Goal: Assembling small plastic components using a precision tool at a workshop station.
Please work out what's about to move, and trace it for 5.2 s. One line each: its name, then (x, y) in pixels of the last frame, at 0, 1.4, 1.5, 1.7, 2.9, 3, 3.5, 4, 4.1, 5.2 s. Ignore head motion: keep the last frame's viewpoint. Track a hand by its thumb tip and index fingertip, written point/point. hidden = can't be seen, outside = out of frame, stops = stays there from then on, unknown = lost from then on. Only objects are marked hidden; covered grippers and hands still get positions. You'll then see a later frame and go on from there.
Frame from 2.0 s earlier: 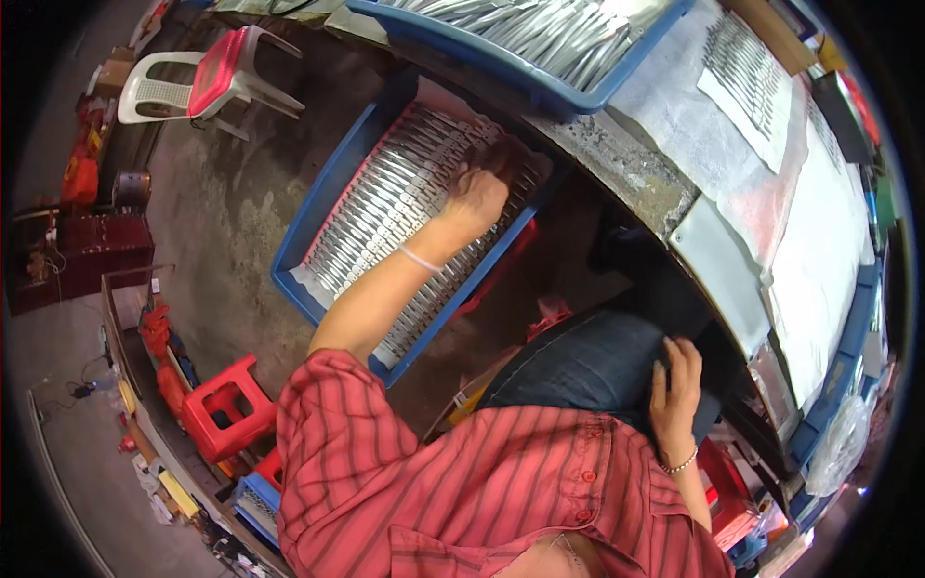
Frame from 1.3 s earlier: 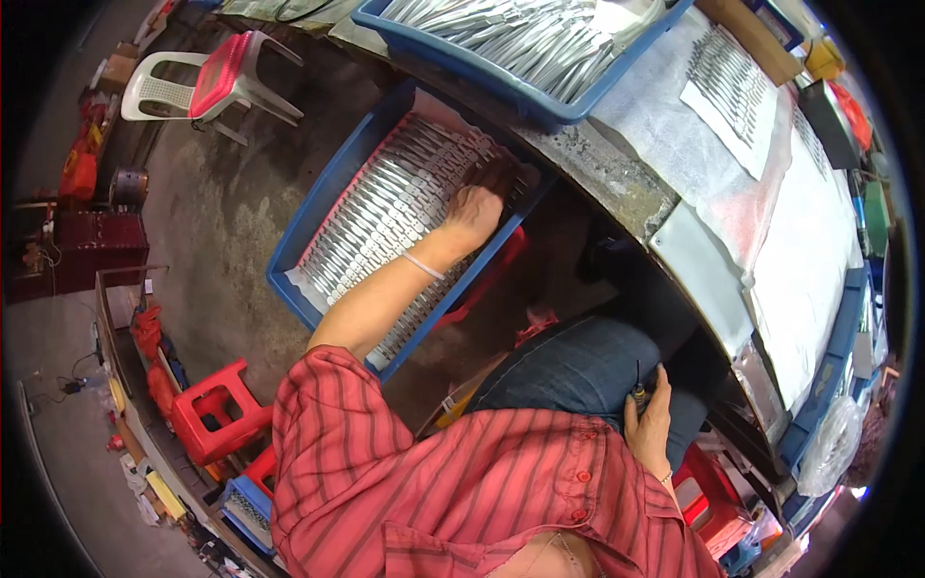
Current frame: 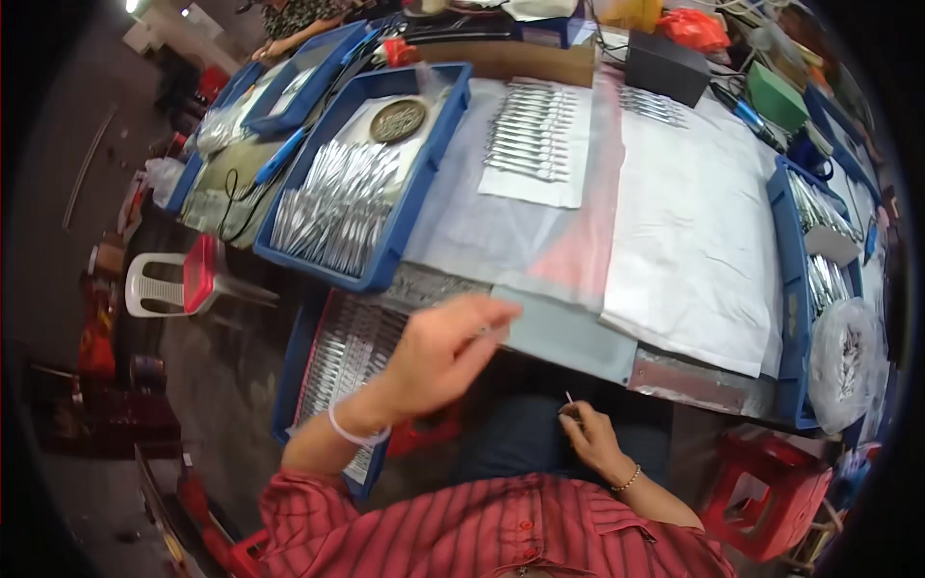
small screwdriver with grey and yellow handle: (574, 410) (593, 409) (595, 408) (593, 419) (595, 450) (594, 446) (568, 411) (575, 402) (578, 399) (580, 443)
silver drawing compass with white head: (528, 172) (524, 427) (524, 426) (534, 431) (553, 419) (554, 421) (539, 457) (543, 447) (547, 443) (548, 421)
left hand: (497, 333)/(510, 312) (539, 433)/(549, 427) (539, 432)/(549, 430) (538, 439)/(553, 446) (552, 423)/(560, 439) (550, 419)/(562, 439) (542, 444)/(546, 473) (541, 434)/(549, 460) (542, 430)/(552, 455) (551, 430)/(564, 434)
right hand: (563, 420)/(566, 413) (580, 421)/(579, 416) (579, 420)/(579, 415) (575, 427)/(575, 421) (600, 470)/(603, 433) (594, 463)/(599, 429) (571, 417)/(554, 410) (566, 406)/(555, 411) (570, 401)/(555, 405) (588, 465)/(586, 440)

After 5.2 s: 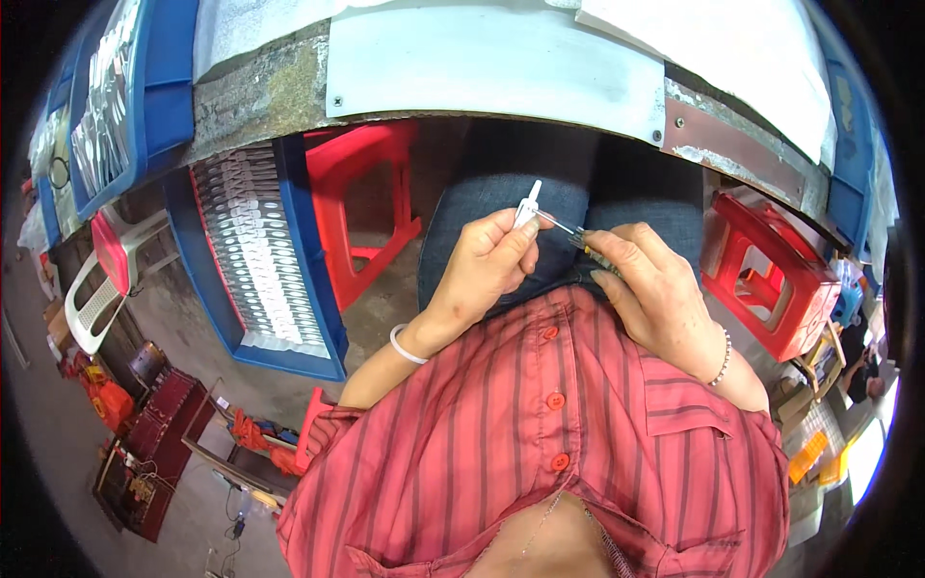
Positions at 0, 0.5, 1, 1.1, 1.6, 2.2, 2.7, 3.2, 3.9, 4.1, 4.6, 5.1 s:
small screwdriver with grey and yellow handle: (585, 246) (593, 247) (576, 231) (584, 242) (584, 232) (579, 238) (591, 234) (590, 223) (585, 220) (581, 223) (574, 221) (576, 232)
left hand: (532, 224)/(552, 224) (539, 228)/(549, 227) (539, 223)/(530, 226) (536, 221)/(528, 223) (535, 214)/(523, 218) (533, 216)/(538, 228) (534, 219)/(535, 226) (536, 218)/(536, 225) (536, 215)/(525, 218) (536, 210)/(525, 213) (533, 210)/(525, 212) (533, 215)/(537, 228)
right hand: (605, 278)/(594, 241) (614, 269)/(598, 232) (594, 254)/(580, 229) (588, 267)/(574, 228) (585, 253)/(557, 213) (608, 271)/(589, 235) (610, 259)/(594, 226) (602, 239)/(591, 206) (592, 226)/(584, 224) (589, 229)/(573, 215) (579, 233)/(565, 215) (606, 270)/(576, 232)

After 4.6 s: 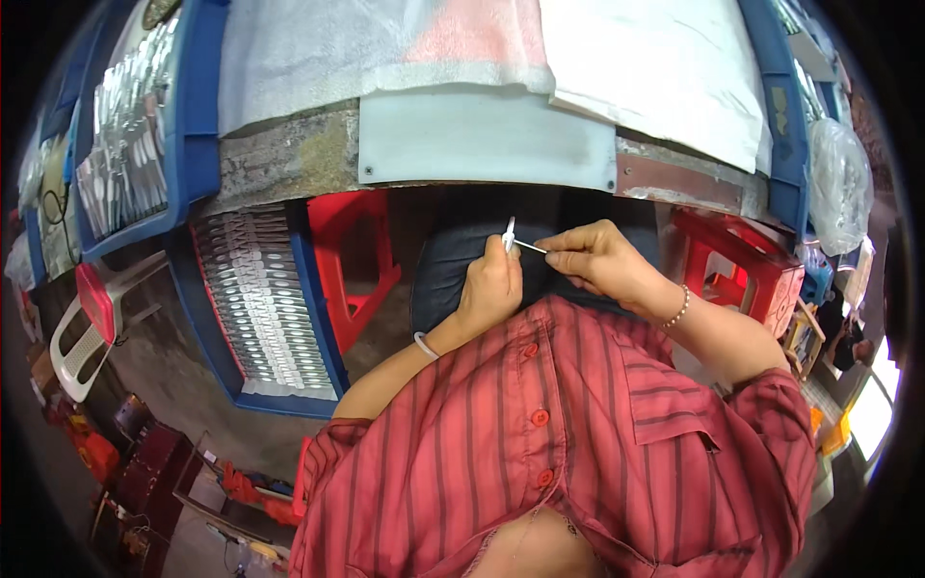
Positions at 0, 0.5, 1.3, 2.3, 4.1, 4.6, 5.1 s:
left hand: (514, 249)/(507, 251) (515, 253)/(518, 263) (518, 253)/(518, 259) (518, 252)/(508, 251) (514, 249)/(506, 251) (516, 246)/(508, 250) (495, 245)/(514, 266)
right hand: (555, 264)/(543, 250) (581, 291)/(554, 263) (570, 262)/(562, 245) (553, 272)/(536, 246) (551, 274)/(525, 243) (562, 272)/(532, 245) (574, 267)/(559, 242)

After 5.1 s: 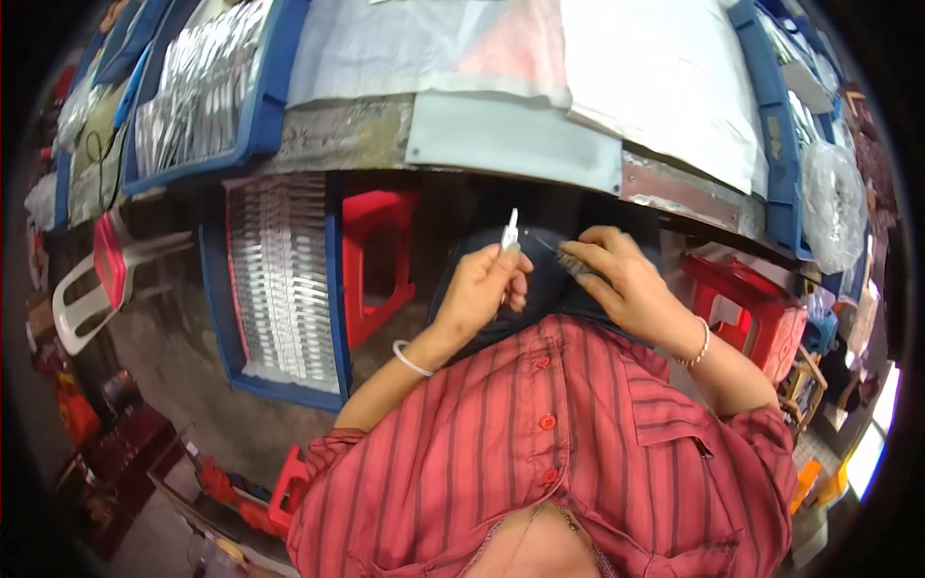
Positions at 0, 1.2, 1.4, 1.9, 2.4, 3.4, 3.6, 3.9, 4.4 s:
small screwdriver with grey and yellow handle: (572, 264) (583, 245) stops
silver drawing compass with white head: (507, 244) (507, 266) (505, 269) (501, 262) (497, 265) (489, 283) (488, 281) (487, 266) (481, 281)
left hand: (512, 246)/(527, 270) (508, 270)/(513, 262) (500, 275)/(502, 267) (496, 262)/(502, 256) (490, 266)/(496, 257) (481, 290)/(487, 285) (482, 290)/(487, 283) (478, 273)/(484, 264) (473, 288)/(477, 281)
right hand: (582, 268)/(570, 247) (507, 295)/(507, 310) (495, 303)/(508, 321) (490, 290)/(498, 305) (485, 295)/(493, 312) (478, 311)/(488, 330) (479, 312)/(488, 330) (472, 294)/(480, 311) (467, 308)/(482, 329)

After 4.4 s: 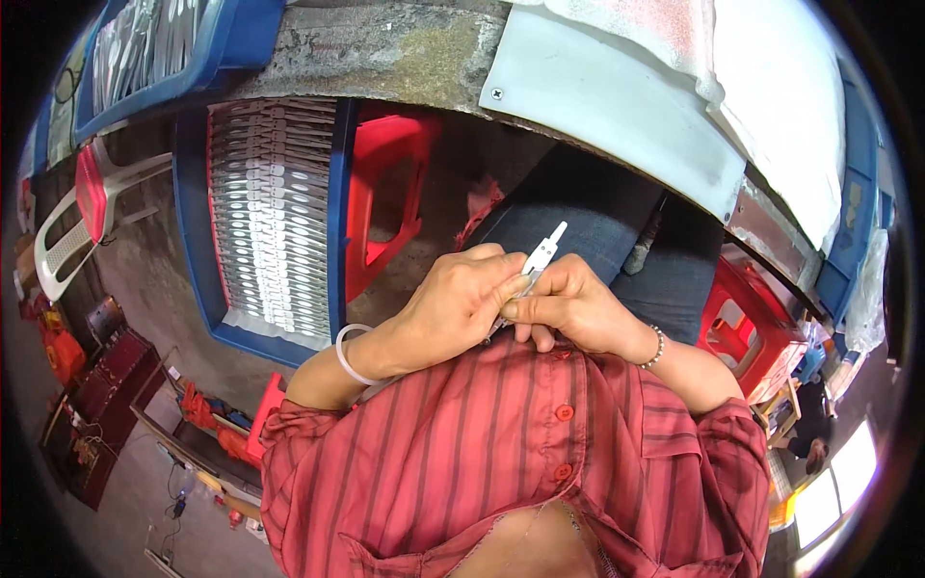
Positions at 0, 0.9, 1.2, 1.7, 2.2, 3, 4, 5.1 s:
small screwdriver with grey and yellow handle: (645, 243) (645, 243) (645, 243) (640, 231) (633, 291) (620, 286) (612, 277) (611, 275)
silver drawing compass with white head: (529, 272) (522, 263) (520, 268) (548, 250) (549, 271) (558, 257) (559, 239) (563, 250)
left hand: (519, 280)/(524, 270) (522, 240)/(554, 246) (509, 266)/(533, 280) (551, 262)/(550, 275) (566, 264)/(574, 273) (568, 266)/(574, 269) (565, 252)/(555, 252) (569, 257)/(567, 262)
right hand: (506, 303)/(520, 330) (516, 285)/(513, 298) (528, 302)/(525, 315) (636, 237)/(653, 202) (645, 333)/(639, 287) (627, 311)/(616, 273) (606, 289)/(594, 257) (624, 294)/(613, 267)

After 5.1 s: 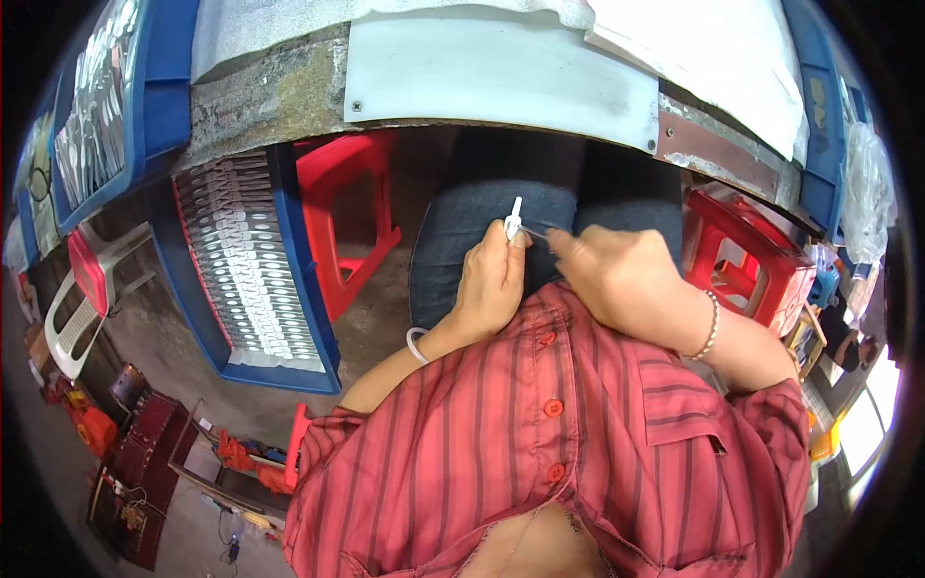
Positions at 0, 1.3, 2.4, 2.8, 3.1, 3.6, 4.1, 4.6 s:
small screwdriver with grey and yellow handle: (556, 243) (576, 253) (530, 270) (516, 275) (549, 260) (574, 246) (582, 239) (553, 239)
silver drawing compass with white head: (512, 228) (475, 253) (224, 226) (208, 155) (205, 151) (198, 155) (206, 148) hidden
left hand: (518, 234)/(519, 239) (448, 214)/(502, 213) (201, 219)/(212, 216) (204, 143)/(208, 143) (211, 129)/(215, 138) (203, 149)/(203, 166) (215, 130)/(218, 133) (334, 222)/(323, 208)
right hand: (575, 259)/(558, 234) (583, 267)/(557, 238) (340, 247)/(313, 228) (535, 269)/(528, 258) (573, 251)/(564, 237) (587, 251)/(577, 222) (595, 246)/(587, 222) (557, 230)/(546, 225)

